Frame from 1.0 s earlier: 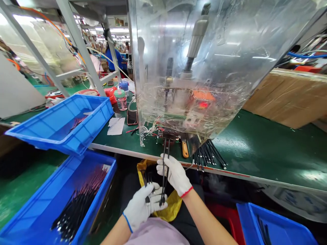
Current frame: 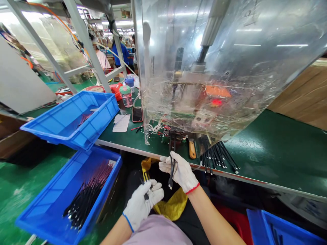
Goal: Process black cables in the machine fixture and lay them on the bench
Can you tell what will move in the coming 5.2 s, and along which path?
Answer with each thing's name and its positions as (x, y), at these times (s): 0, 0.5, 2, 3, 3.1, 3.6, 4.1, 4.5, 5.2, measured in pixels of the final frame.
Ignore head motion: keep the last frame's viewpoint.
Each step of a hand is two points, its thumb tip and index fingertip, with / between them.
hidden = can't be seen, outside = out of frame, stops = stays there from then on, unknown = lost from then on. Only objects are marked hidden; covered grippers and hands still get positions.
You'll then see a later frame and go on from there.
bunch of black cables: (146, 186) (150, 181) (137, 187) (151, 193) (152, 188) (156, 170) (147, 183) (148, 184) (145, 192)
pair of black cables: (172, 170) (166, 171) (150, 180) hidden hidden hidden hidden hidden (155, 192)
pair of black cables: hidden hidden (197, 152) (169, 181) (171, 175) (173, 161) (172, 159) (172, 159) (170, 156)
left hand: (152, 181)/(154, 182) (155, 176)/(160, 176) (142, 192)/(147, 192) (158, 196)/(165, 197) (161, 191)/(167, 190) (165, 170)/(168, 167) (155, 180)/(159, 180) (156, 182)/(160, 183) (151, 209)/(153, 216)
right hand: (170, 151)/(168, 159) (162, 163)/(159, 172) (184, 133)/(191, 133) (166, 159)/(165, 156) (168, 155)/(166, 153) (171, 147)/(169, 152) (172, 143)/(169, 148) (172, 143)/(169, 148) (166, 179)/(161, 181)

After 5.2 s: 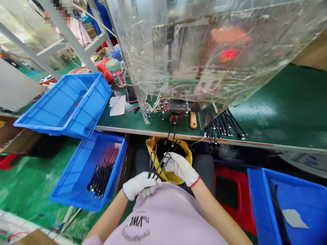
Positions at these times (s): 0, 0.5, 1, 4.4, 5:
bunch of black cables: (151, 168) (153, 163) (154, 163) (134, 177) (156, 131)
left hand: (159, 181)/(161, 186) (159, 175)/(159, 181) (161, 174)/(160, 183) (141, 180)/(144, 174) (176, 138)/(175, 142)
right hand: (170, 154)/(166, 157) (172, 148)/(170, 150) (173, 145)/(172, 147) unknown

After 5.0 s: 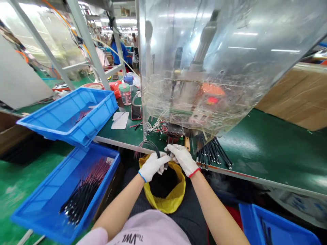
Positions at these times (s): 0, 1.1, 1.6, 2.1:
bunch of black cables: (153, 148) (130, 189) (133, 193) (133, 197)
pair of black cables: (169, 150) (154, 177) (154, 186) (147, 200)
left hand: (171, 157)/(169, 161) (142, 208)/(142, 213) (142, 212)/(137, 220) (137, 221)/(133, 231)
right hand: (167, 143)/(166, 149) (158, 165)/(152, 170) (158, 164)/(156, 171) (167, 165)/(165, 168)

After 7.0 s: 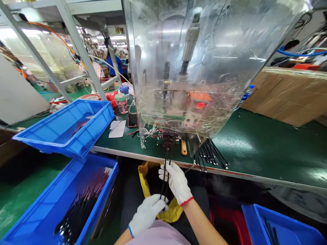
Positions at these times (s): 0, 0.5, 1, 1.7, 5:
pair of black cables: (166, 174) (167, 165) (166, 160) (165, 160) (170, 157)
right hand: (165, 163)/(165, 162) (165, 149)/(164, 156) (165, 145)/(164, 150) (165, 148)/(162, 154) (215, 189)/(204, 178)

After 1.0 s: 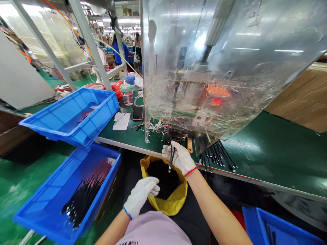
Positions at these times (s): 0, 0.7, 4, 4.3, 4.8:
pair of black cables: (171, 158) (170, 158) (175, 155) (164, 183) (157, 180)
pair of black cables: hidden hidden (217, 185) (185, 190) (170, 169)
left hand: (155, 180)/(158, 182) (159, 163)/(165, 162) (181, 168)/(177, 170) (164, 201)/(163, 206) (161, 180)/(164, 181)
right hand: (171, 142)/(170, 148) (171, 146)/(167, 151) (224, 194)/(211, 180) (186, 178)/(180, 170) (171, 146)/(171, 143)

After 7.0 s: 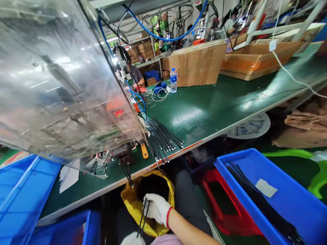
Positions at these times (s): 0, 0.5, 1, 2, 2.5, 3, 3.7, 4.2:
pair of black cables: (143, 218) (143, 215) (140, 209) (143, 220) (139, 220) (134, 220) (115, 215) (97, 211)
right hand: (147, 195)/(145, 199) (147, 192)/(146, 199) (145, 187)/(145, 190) (144, 187)/(144, 190) unknown

